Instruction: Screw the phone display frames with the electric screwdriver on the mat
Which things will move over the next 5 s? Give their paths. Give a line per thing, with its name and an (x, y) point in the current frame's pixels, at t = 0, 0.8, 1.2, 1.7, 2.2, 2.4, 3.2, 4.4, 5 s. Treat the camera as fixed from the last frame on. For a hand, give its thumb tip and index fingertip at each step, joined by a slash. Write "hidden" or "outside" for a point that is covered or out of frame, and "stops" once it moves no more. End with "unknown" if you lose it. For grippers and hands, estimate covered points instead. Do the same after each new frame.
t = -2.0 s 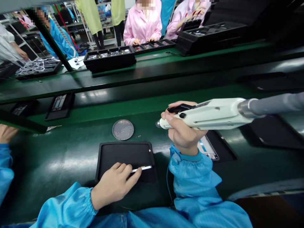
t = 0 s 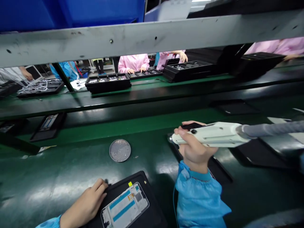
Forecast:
white electric screwdriver: (211, 136) (225, 129) outside (244, 155) (196, 143) (178, 140) (139, 154) stops
black tray: (127, 209) (106, 119) stops
phone display frame with blue strips: (125, 206) (108, 116) stops
black tray: (209, 165) (209, 165) (199, 164) (143, 227) (124, 215) (114, 218) (113, 213) stops
phone display frame with blue strips: (201, 171) (201, 171) (199, 167) outside (109, 215) (95, 217) outside outside outside
left hand: (104, 192)/(109, 192) (139, 140)/(140, 137) (209, 193)/(197, 180) (119, 215)/(120, 218) (126, 214)/(120, 192) (112, 217)/(113, 196) outside/(105, 215) outside outside
right hand: (180, 128)/(183, 125) (192, 124)/(199, 121) (241, 146)/(262, 146) (212, 152)/(218, 147) (179, 142)/(186, 140) (166, 139)/(174, 138) (136, 196)/(136, 194) (127, 208)/(119, 214) (127, 208)/(119, 214)

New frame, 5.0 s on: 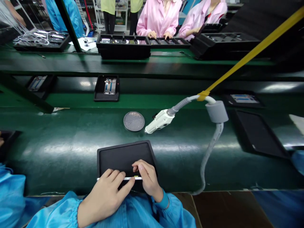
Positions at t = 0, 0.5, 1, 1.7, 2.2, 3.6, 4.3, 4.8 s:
phone display frame with blue strips: (121, 179) (121, 179) (121, 178) (121, 178) (121, 178) (122, 182) (123, 182) (125, 167)
left hand: (124, 186)/(133, 177) (121, 187)/(130, 179) (121, 186)/(130, 179) (121, 186)/(129, 179) (121, 185)/(130, 179) (117, 182)/(122, 174) (116, 181)/(122, 173) (120, 161)/(126, 157)
right hand: (140, 164)/(132, 168) (139, 165)/(132, 167) (139, 164)/(132, 167) (139, 164)/(132, 167) (139, 164)/(132, 167) (135, 185)/(126, 186) (134, 185)/(126, 184) (153, 142)/(173, 132)

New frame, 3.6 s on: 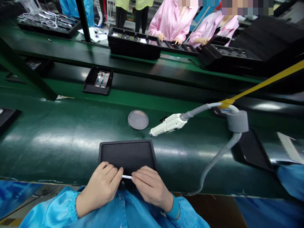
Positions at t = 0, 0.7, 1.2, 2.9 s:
phone display frame with blue strips: (124, 177) (124, 176) (127, 163) (134, 157)
left hand: (119, 175)/(124, 169) (118, 175)/(124, 168) (122, 156)/(128, 153) (132, 152)/(132, 156)
right hand: (137, 181)/(129, 180) (135, 180)/(129, 178) (158, 141)/(179, 133) unknown

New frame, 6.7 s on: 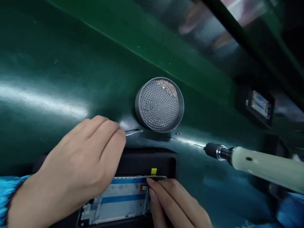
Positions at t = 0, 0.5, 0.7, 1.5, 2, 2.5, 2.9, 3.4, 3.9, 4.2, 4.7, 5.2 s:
phone display frame with blue strips: hidden (122, 199) (121, 199) (120, 198) (123, 200) (138, 223) (137, 225) (138, 226) (141, 225) (143, 223) stops
thin metal bracket strip: (133, 132) (133, 132) (133, 133) (133, 133) (147, 162) (151, 169) stops
left hand: (116, 143)/(120, 144) (115, 143)/(118, 147) (115, 143)/(118, 147) (118, 140)/(117, 143) (121, 170)/(130, 167) (126, 180)/(135, 178) (129, 182)/(137, 177) (128, 185)/(137, 177) (131, 187)/(138, 180) (128, 184)/(135, 178) (128, 184)/(136, 177) (128, 183)/(137, 179)

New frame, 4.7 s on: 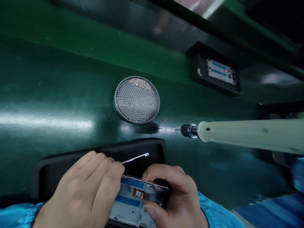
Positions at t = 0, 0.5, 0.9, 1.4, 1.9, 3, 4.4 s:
right hand: (141, 199)/(145, 180) (142, 200)/(146, 179) (140, 199)/(143, 178) (139, 200)/(142, 183) (140, 198)/(143, 183) (140, 196)/(144, 182) (138, 194)/(137, 183)

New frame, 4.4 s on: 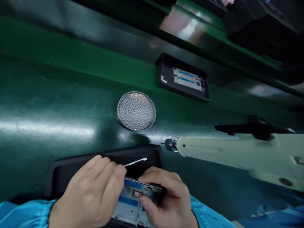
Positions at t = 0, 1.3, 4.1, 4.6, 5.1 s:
phone display frame with blue strips: (128, 200) (127, 200) (123, 197) stops
thin metal bracket strip: (135, 162) (134, 162) (119, 147) (120, 146) (124, 157)
left hand: (116, 175)/(126, 170) (114, 176)/(124, 170) (112, 156)/(106, 147) (111, 156)/(107, 148) (112, 166)/(111, 158)

